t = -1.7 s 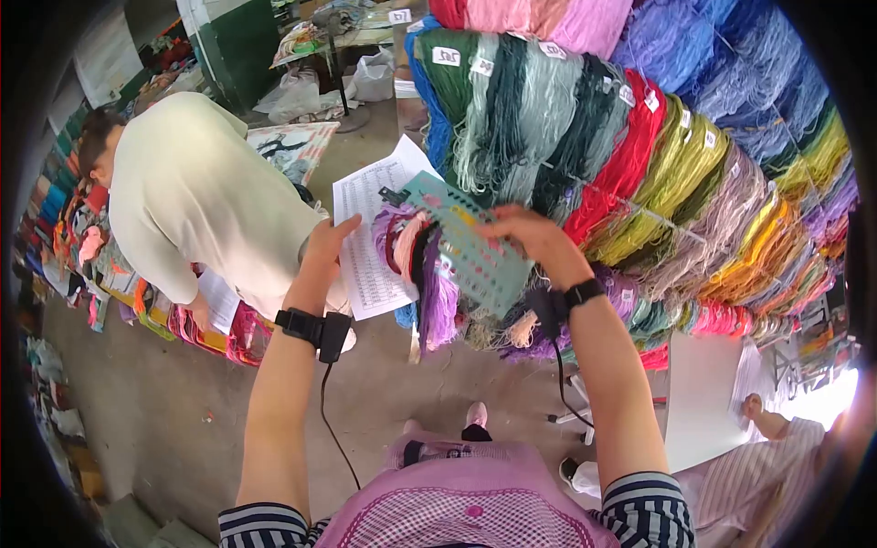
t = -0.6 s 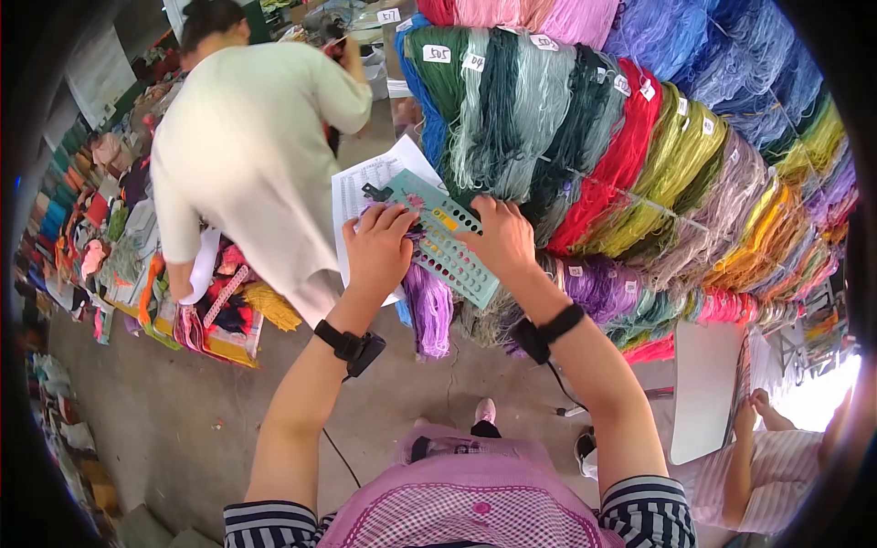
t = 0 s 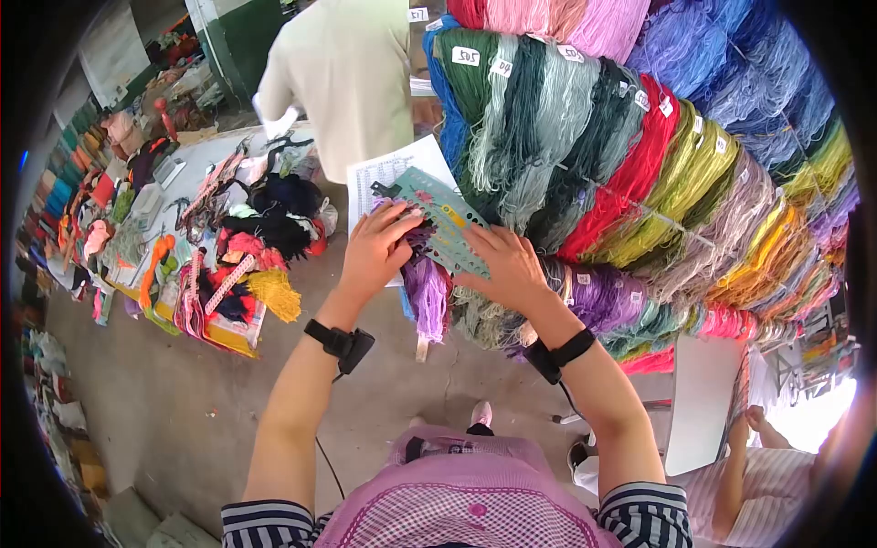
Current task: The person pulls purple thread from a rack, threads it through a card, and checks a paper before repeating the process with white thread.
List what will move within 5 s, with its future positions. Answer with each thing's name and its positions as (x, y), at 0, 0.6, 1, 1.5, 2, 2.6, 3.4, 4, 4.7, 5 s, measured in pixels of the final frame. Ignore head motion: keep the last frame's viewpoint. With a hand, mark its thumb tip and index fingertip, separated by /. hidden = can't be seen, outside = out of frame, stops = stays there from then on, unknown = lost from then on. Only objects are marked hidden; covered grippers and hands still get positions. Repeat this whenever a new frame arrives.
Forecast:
teal perforated card with threads: (441, 227) (439, 223) (428, 220) (440, 228) (448, 227) (444, 229) (465, 246) stops
left hand: (406, 247)/(421, 222) (403, 232)/(414, 211) (422, 260)/(410, 254) (414, 246)/(408, 246) (403, 238)/(404, 213) (407, 232)/(401, 200) (460, 230)/(459, 218) (451, 238)/(451, 224) (445, 254)/(446, 235) (443, 254)/(446, 234)
right hand: (459, 285)/(471, 231) (442, 278)/(458, 217) (445, 254)/(454, 223) (459, 238)/(477, 232) (468, 237)/(476, 235) (471, 245)/(498, 227) (698, 216)/(701, 212) (743, 193)/(743, 194) (745, 196)/(740, 192) (757, 195)/(752, 190)

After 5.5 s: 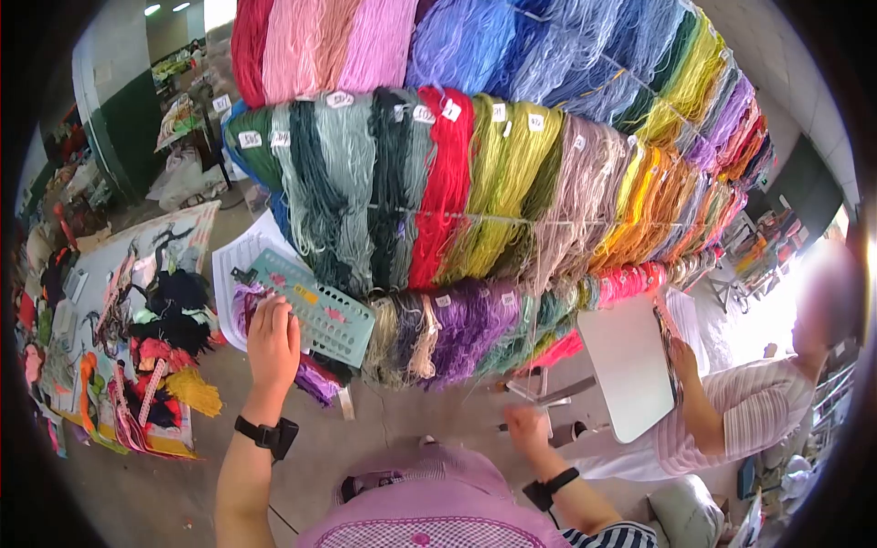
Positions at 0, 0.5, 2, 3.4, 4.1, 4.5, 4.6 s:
teal perforated card with threads: (311, 306) (303, 307) (288, 304) (295, 300) (310, 303) stops
pale purple thread strand: (529, 373) (461, 375) (289, 333) (261, 404) hidden hidden hidden
left hand: (292, 320)/(287, 307) (283, 328)/(285, 310) (284, 333)/(288, 330) (200, 467)/(190, 460) (283, 335)/(274, 311) unknown
right hand: (508, 418)/(511, 418) (456, 373)/(459, 376) (299, 340)/(289, 318) (299, 329)/(298, 314) (577, 143)/(579, 141) (583, 155)/(580, 161) (595, 154)/(586, 157)

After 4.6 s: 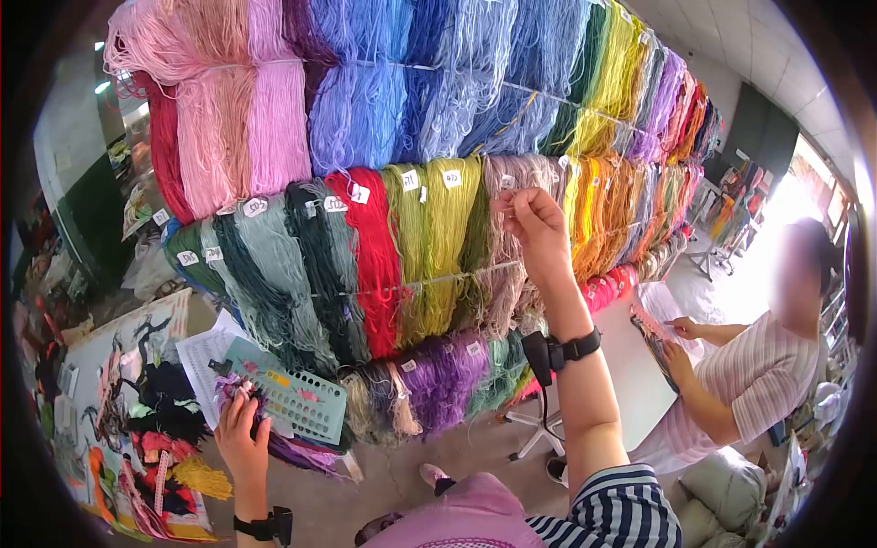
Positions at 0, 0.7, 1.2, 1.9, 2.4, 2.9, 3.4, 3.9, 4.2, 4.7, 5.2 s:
pale purple thread strand: hidden (498, 195) (500, 190) (508, 199) (543, 410) (382, 383) (265, 406) (271, 411) (275, 412) (280, 407) (246, 474)
right hand: (519, 193)/(512, 199) (508, 198)/(506, 193) (504, 187)/(502, 189) (515, 198)/(507, 200) (550, 454)/(552, 454) (389, 400)/(390, 397) (274, 400)/(273, 396) (280, 414)/(272, 399) (283, 413)/(277, 400) (285, 415)/(270, 389) (287, 418)/(274, 392)

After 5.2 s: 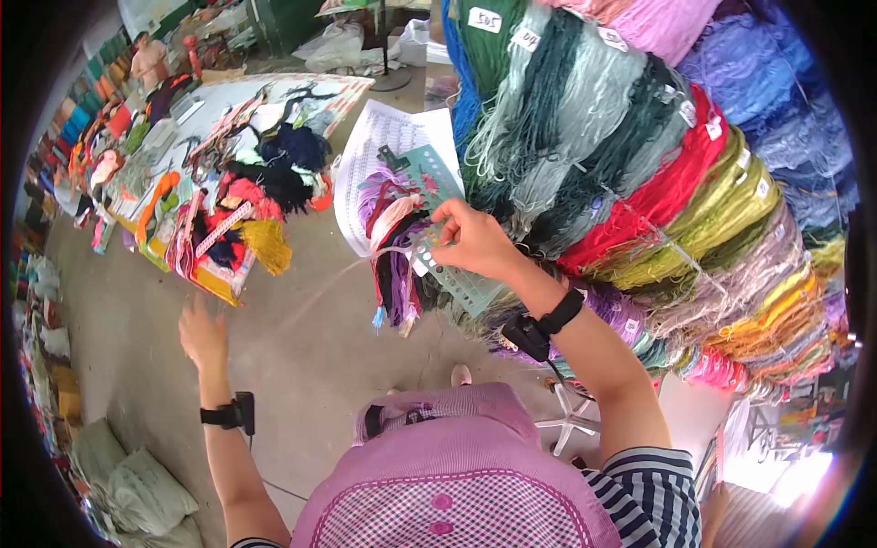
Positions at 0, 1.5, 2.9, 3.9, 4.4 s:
pale purple thread strand: hidden hidden (774, 274) (567, 240) (453, 230)
left hand: (225, 306)/(219, 299) (414, 252)/(427, 229) (411, 252)/(427, 230) (411, 251)/(424, 224) (409, 245)/(411, 230)
right hand: (437, 256)/(440, 222) (773, 237)/(771, 233) (782, 285)/(779, 278) (550, 472)/(553, 476) (462, 231)/(463, 228)

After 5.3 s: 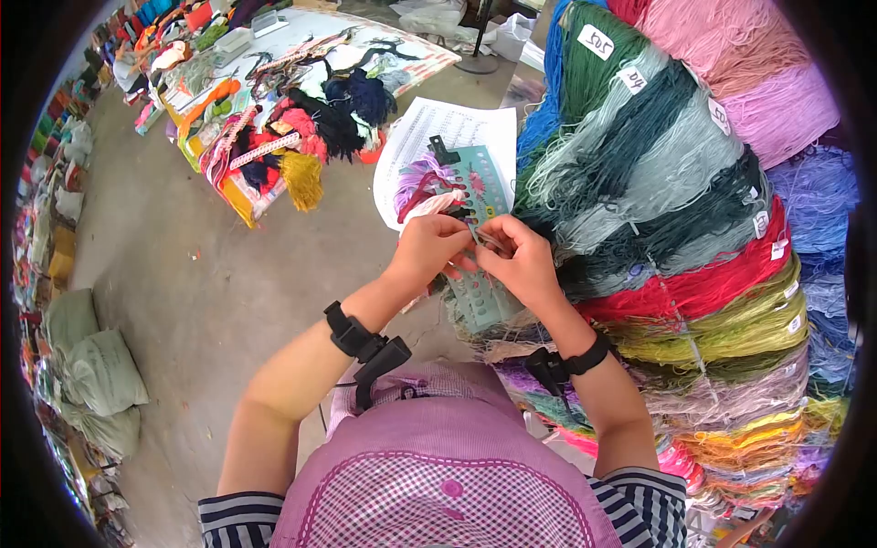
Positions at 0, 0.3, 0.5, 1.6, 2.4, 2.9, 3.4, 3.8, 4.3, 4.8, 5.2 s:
teal perforated card with threads: (478, 230) (477, 230) (478, 232) (478, 236) (468, 235) (464, 363) (467, 535) outside outside outside outside
printed white paper sheet: (443, 163) (443, 163) (443, 163) (443, 163) (442, 161) (431, 210) (519, 490) (558, 547) (612, 531) (629, 509) (642, 506)
pale purple thread strand: (473, 236) (473, 237) (458, 239) (410, 269) hidden hidden hidden hidden hidden hidden hidden
left hand: (471, 237)/(473, 240) (469, 239)/(468, 240) (427, 221)/(446, 221) (458, 266)/(471, 283) (409, 171)/(395, 157) (405, 225)/(431, 216) (489, 494)/(487, 484) (525, 542)/(532, 531) (605, 509)/(615, 511) (623, 486)/(643, 492) (629, 484)/(653, 485)
right hand: (479, 251)/(483, 234) (478, 252)/(485, 233) (476, 258)/(486, 233) (481, 253)/(495, 228) (488, 262)/(496, 248) (471, 424)/(485, 392) outside/(468, 537) outside unknown

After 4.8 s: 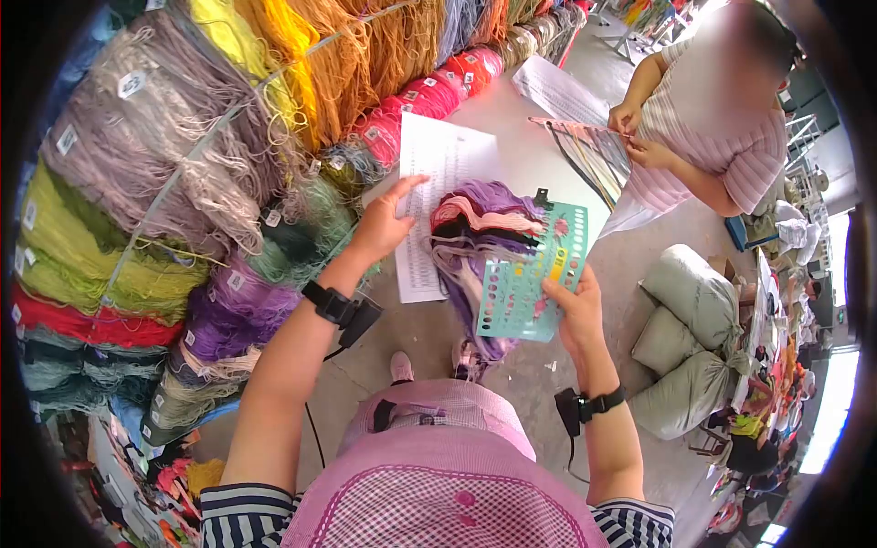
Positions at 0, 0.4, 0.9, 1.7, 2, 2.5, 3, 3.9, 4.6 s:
teal perforated card with threads: (534, 271) (531, 260) (538, 258) (661, 210) (521, 272) (510, 278) (490, 275) (495, 312) (495, 312)
printed white paper sheet: (445, 203) (437, 185) (443, 187) (421, 200) (415, 206) stops
off-white thread strand: hidden hidden hidden hidden hidden hidden hidden (112, 127) (143, 155)
left hand: (410, 213)/(425, 178) (402, 207)/(402, 169) (414, 223)/(407, 196) (433, 232)/(386, 200) (430, 246)/(395, 210) (420, 234)/(395, 204) (354, 231)/(344, 201) (113, 131)/(98, 144) (211, 239)/(200, 257)
right hand: (545, 281)/(554, 255) (545, 271)/(544, 251) (557, 270)/(558, 243) (673, 269)/(700, 227) (540, 285)/(544, 258) (524, 292)/(537, 270) (489, 282)/(491, 227) (260, 259)/(253, 241) (203, 202)/(195, 224)

